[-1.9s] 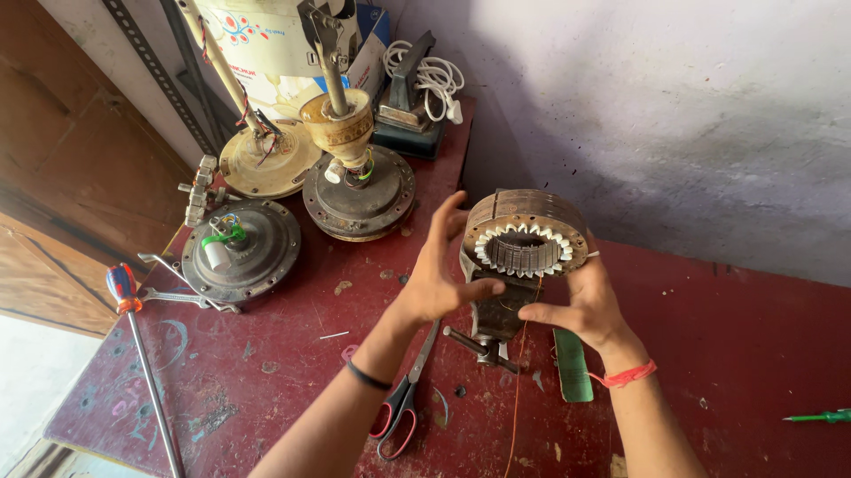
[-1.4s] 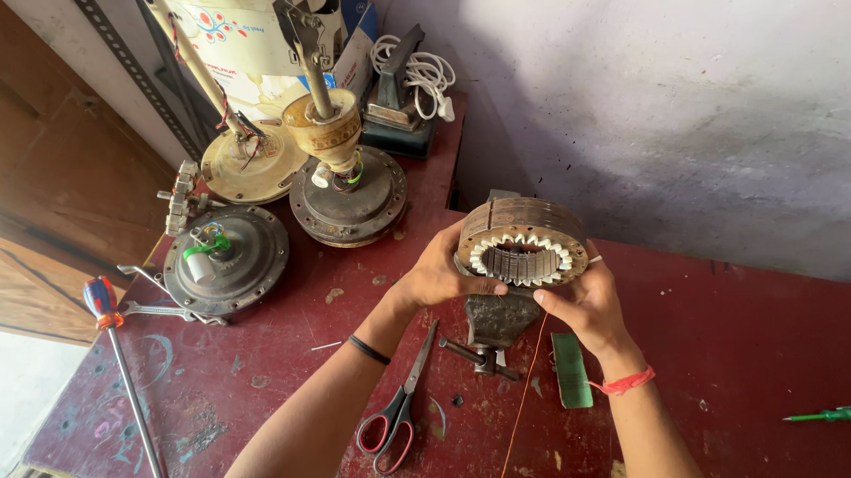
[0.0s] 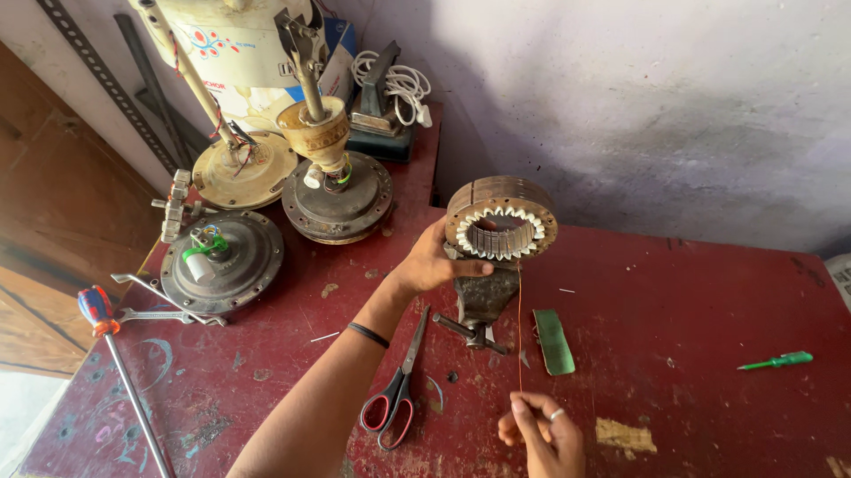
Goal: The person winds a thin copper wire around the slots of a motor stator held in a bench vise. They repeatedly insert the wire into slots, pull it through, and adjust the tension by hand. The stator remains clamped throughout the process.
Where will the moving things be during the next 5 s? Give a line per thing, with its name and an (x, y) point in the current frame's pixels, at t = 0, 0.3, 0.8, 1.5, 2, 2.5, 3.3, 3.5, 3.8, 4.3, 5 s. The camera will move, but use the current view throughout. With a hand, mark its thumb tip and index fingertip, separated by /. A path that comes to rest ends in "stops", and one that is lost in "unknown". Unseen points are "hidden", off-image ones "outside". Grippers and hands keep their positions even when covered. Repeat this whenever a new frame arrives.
thin copper wire: (520, 348) (513, 368) (519, 308) (510, 272) (503, 264) (494, 268) (506, 315) (506, 315) (502, 327) (519, 321) (515, 318)
left hand: (490, 272)/(489, 224) (491, 271)/(479, 211) (540, 335)/(525, 331) (541, 295)/(500, 267) (523, 274)/(518, 284) (519, 282)/(509, 296) (503, 290)/(481, 260) (492, 281)/(480, 273) (488, 258)/(488, 258) (510, 316)/(511, 339) (479, 324)/(496, 283)
right hand: (522, 403)/(513, 403) (526, 413)/(539, 398) (570, 224)/(548, 206) (540, 221)/(532, 231) (526, 240)/(523, 241) (523, 238)/(517, 233) (523, 222)/(521, 222) (538, 216)/(531, 209) (545, 209)/(529, 202) (542, 311)/(515, 304) (527, 312)/(513, 324)

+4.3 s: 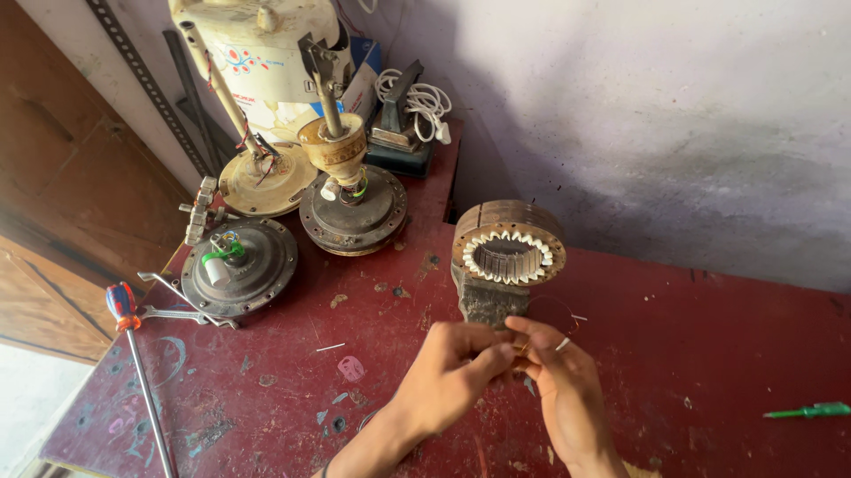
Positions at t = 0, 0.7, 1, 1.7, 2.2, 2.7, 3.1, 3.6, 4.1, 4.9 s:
thin copper wire: (516, 351) (512, 346) (498, 369) (500, 358) (502, 359) (492, 361) (515, 337) (481, 320) (454, 343) (460, 360)
left hand: (504, 346)/(505, 369) (472, 353)/(489, 313) (500, 339)/(512, 319) (423, 435)/(472, 372) (396, 254)/(427, 328) (412, 265)/(466, 265) (357, 232)/(368, 259) (477, 313)/(503, 282) (427, 263)/(443, 258) (431, 337)/(469, 285)
right hand: (540, 341)/(514, 331) (524, 342)/(510, 353) (495, 374)/(496, 392) (515, 351)/(507, 359) (531, 347)/(516, 361) (519, 352)/(509, 362) (550, 357)/(544, 354) (501, 343)/(494, 314) (467, 354)/(458, 356) (464, 369)/(462, 371)

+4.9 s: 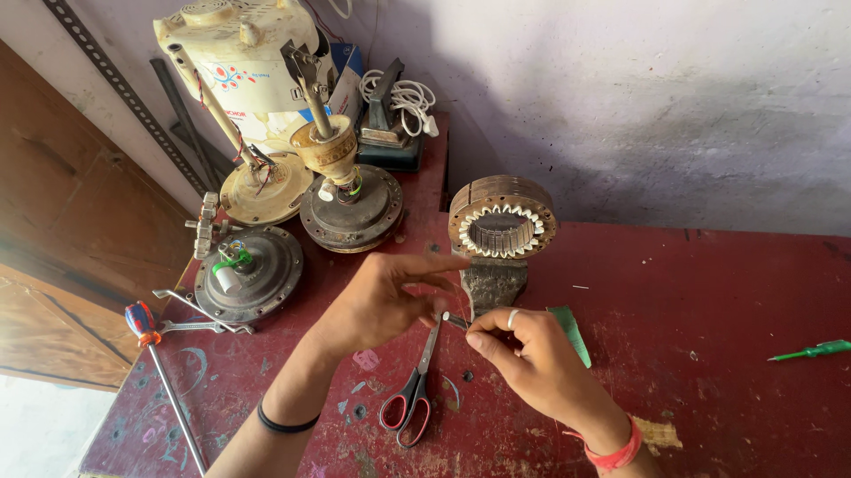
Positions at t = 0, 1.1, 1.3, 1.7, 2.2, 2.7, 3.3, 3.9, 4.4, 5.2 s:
thin copper wire: (465, 329) (466, 334) (475, 324) (482, 321) (490, 311) (482, 331) (483, 330) (476, 333) (479, 328) (485, 342)
left hand: (435, 309)/(467, 257) (450, 355)/(440, 288) (460, 319)/(444, 305) (444, 347)/(475, 335) (477, 404)/(497, 315) (445, 398)/(487, 327) (453, 278)/(494, 289) (474, 315)/(482, 298) (472, 329)/(488, 296) (482, 351)/(483, 311)
right hand: (470, 337)/(468, 341) (475, 340)/(480, 333) (486, 331)/(487, 326) (492, 321)/(492, 320) (506, 318)/(503, 313) (491, 332)/(494, 326) (489, 337)/(486, 332) (485, 344)/(486, 335) (488, 341)/(484, 335) (503, 349)/(496, 338)

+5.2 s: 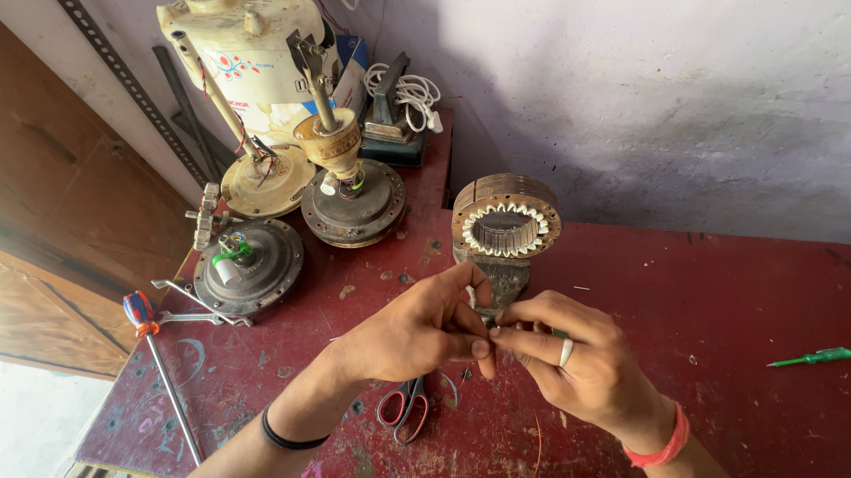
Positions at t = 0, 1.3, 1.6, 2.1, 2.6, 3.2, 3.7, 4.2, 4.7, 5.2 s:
thin copper wire: (489, 339) (495, 342) (492, 350) (491, 379) (495, 386) (516, 362) (490, 317) (490, 324) (500, 320) (521, 360)
left hand: (486, 348)/(488, 308) (484, 328)/(470, 308) (482, 339)/(474, 316) (489, 353)/(479, 328) (489, 349)/(481, 322) (475, 316)/(466, 298) (481, 309)/(464, 286) (484, 317)/(469, 296) (486, 323)/(478, 302) (488, 326)/(487, 308)
right hand: (507, 346)/(500, 335) (505, 350)/(507, 333) (498, 356)/(502, 340) (491, 370)/(503, 349) (493, 364)/(504, 348) (529, 310)/(520, 304) (495, 322)/(497, 309) (494, 332)/(506, 326) (518, 332)/(515, 320) (516, 325)/(508, 337)

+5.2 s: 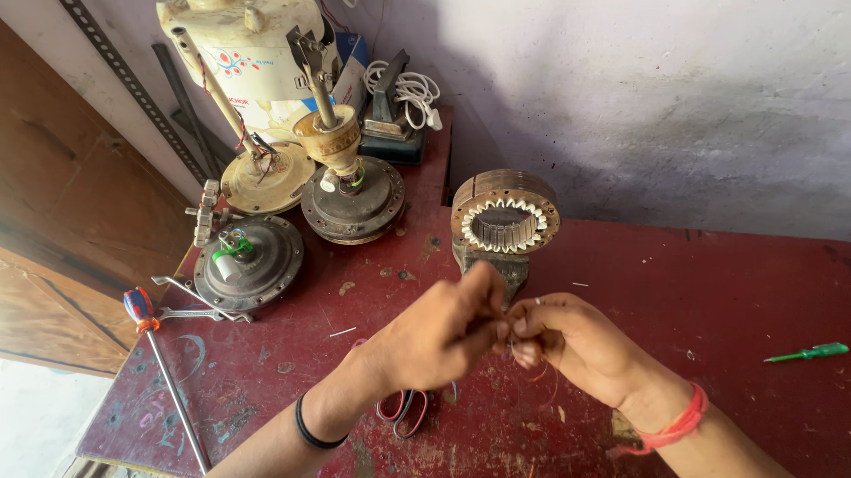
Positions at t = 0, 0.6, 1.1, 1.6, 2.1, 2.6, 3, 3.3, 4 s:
thin copper wire: (521, 356) (485, 328) (508, 341) (489, 301) (494, 303) (501, 305) (502, 305) (504, 307) (495, 304)
left hand: (489, 322)/(489, 304) (483, 304)/(480, 325) (437, 267)/(464, 259) (459, 277)/(501, 283) (464, 284)/(470, 300) (492, 301)/(497, 289) (486, 295)/(493, 292) (468, 278)/(468, 284) (468, 252)/(476, 263)
right hand: (517, 322)/(509, 334) (494, 339)/(491, 343) (533, 366)/(526, 378) (513, 304)/(500, 291) (525, 291)/(514, 318) (519, 300)/(505, 321) (517, 301)/(508, 324) (525, 308)/(521, 328) (532, 323)/(519, 322)

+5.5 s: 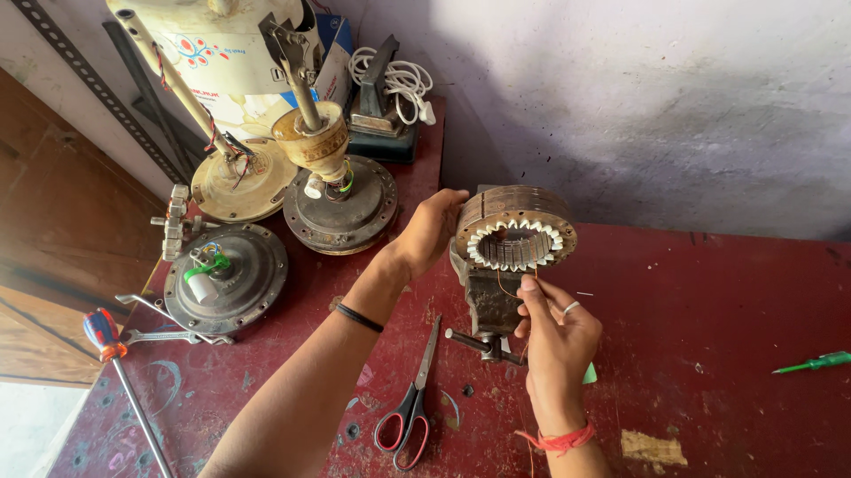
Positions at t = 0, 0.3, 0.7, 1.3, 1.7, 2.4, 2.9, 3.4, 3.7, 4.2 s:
thin copper wire: (513, 295) (509, 288) (515, 281) (529, 277) (525, 347) (540, 334) (534, 354) (529, 359) (522, 363) (523, 412)
left hand: (459, 194)/(488, 220) (449, 216)/(479, 227) (459, 261)/(489, 231) (505, 278)/(507, 226) (506, 280)/(505, 217) (503, 284)/(502, 220) (503, 284)/(503, 225) (503, 285)/(495, 221) (502, 280)/(494, 226) (474, 280)/(459, 255)
right hand: (528, 284)/(528, 275) (523, 281)/(527, 278) (524, 280)/(524, 282) (530, 276)/(527, 286) (531, 291)/(572, 195) (524, 287)/(534, 220) (525, 283)/(533, 225) (528, 281)/(535, 230) (526, 275)/(535, 233) (558, 310)/(570, 290)

